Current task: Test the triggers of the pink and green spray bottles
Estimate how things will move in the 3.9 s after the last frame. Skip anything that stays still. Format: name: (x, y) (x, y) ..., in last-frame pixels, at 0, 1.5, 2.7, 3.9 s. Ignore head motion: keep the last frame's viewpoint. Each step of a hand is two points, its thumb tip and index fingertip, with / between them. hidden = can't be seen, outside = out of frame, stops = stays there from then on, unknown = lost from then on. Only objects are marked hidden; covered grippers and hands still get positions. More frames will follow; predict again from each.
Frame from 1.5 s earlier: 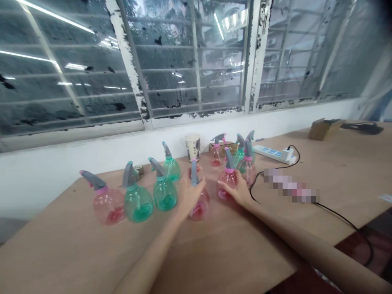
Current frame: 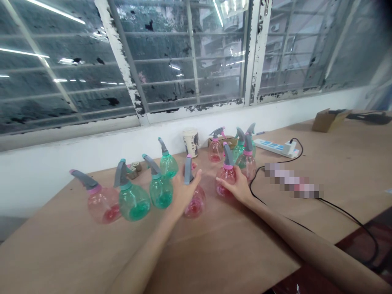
left hand: (199, 171)/(195, 164) (198, 172)/(195, 166) (198, 171)/(195, 170) (195, 171)/(194, 173)

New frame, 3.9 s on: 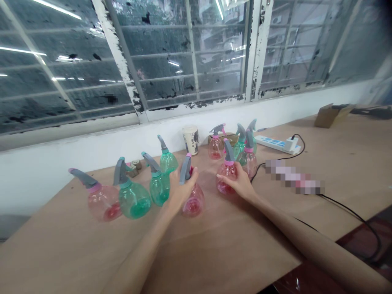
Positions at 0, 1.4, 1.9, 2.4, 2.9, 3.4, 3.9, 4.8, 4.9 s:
pink spray bottle: (192, 198) (184, 172) stops
pink spray bottle: (227, 176) (226, 175) (226, 174) (226, 175) (227, 176) (226, 177) (226, 180) (227, 182) (229, 183)
green spray bottle: (168, 161) hidden (165, 160) (152, 88) (196, 203) (187, 210) stops
left hand: (195, 168)/(194, 171) (176, 136)/(167, 127) (174, 134)/(170, 132) (124, 64)/(129, 57) (183, 163)/(180, 144) (187, 184)/(176, 168) (192, 206)/(178, 193) (192, 210)/(180, 194) (192, 210)/(180, 194)
right hand: (220, 177)/(227, 163) (219, 176)/(225, 163) (219, 175)/(224, 162) (219, 176)/(224, 163) (220, 176)/(225, 165) (220, 178)/(225, 165) (218, 175)/(226, 158) (219, 169)/(218, 164) (220, 169)/(219, 164)

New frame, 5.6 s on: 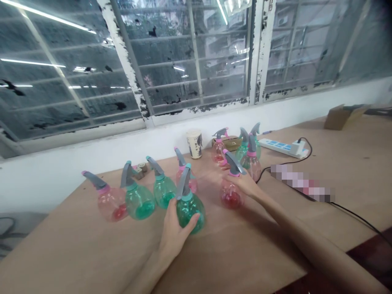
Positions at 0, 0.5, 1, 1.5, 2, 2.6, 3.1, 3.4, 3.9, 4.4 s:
right hand: (223, 175)/(219, 165) (224, 178)/(220, 172) (223, 175)/(225, 173) (221, 178)/(220, 163) (220, 177)/(220, 167) (222, 175)/(222, 166) (222, 176)/(223, 158) (222, 175)/(222, 165) (222, 175)/(222, 167) (221, 176)/(222, 160)

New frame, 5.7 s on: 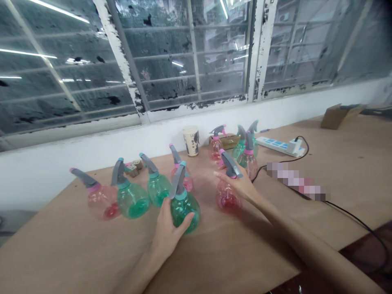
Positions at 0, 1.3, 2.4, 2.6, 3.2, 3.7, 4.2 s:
pink spray bottle: (229, 193) (206, 174) stops
green spray bottle: (184, 209) (185, 218) (175, 224) (176, 222) stops
left hand: (187, 212)/(177, 198) (186, 210)/(173, 189) (177, 196)/(181, 185) (178, 195)/(181, 189) (182, 188)/(183, 181) (182, 188)/(183, 184) (179, 188)/(179, 191)
right hand: (216, 173)/(219, 160) (208, 225)/(206, 199) (213, 205)/(212, 201) (216, 198)/(215, 200) (220, 189)/(225, 185) (216, 200)/(219, 187) (216, 199)/(218, 187)

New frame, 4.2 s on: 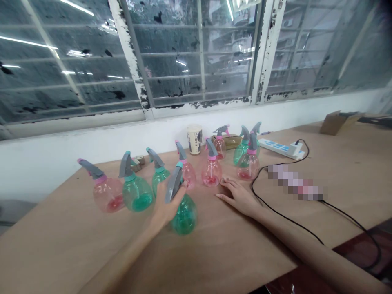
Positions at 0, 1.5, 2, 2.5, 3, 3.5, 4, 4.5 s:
left hand: (186, 182)/(186, 185) (190, 183)/(189, 184) (193, 182)/(193, 176) (192, 182)/(193, 177) (192, 181)/(193, 180) (193, 182)/(194, 176) (192, 182)/(193, 179) (193, 181)/(194, 174)
right hand: (218, 196)/(220, 185) (219, 196)/(220, 185) (216, 201)/(218, 188) (215, 206)/(214, 195) (207, 228)/(203, 202) (208, 227)/(203, 202) stops

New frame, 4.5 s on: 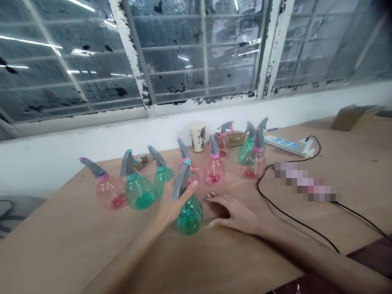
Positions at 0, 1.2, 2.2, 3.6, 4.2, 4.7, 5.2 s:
green spray bottle: (189, 213) (186, 196) (190, 186) stops
green spray bottle: (246, 150) (246, 150) (249, 145) (181, 256) (180, 209) (179, 195) (179, 199)
pink spray bottle: (255, 163) (255, 163) (264, 166) (239, 198) (208, 194) (206, 181) (211, 184)
left hand: (195, 181)/(196, 173) (189, 203)/(170, 181) (249, 143)/(236, 137) (189, 244)/(182, 224) (187, 200)/(177, 191) (186, 185)/(176, 180) (186, 187)/(177, 181)
right hand: (212, 226)/(208, 200) (232, 196)/(234, 197) (260, 160)/(266, 151) (234, 202)/(235, 181) (202, 201)/(209, 177) (200, 184)/(209, 165) (205, 187)/(210, 168)

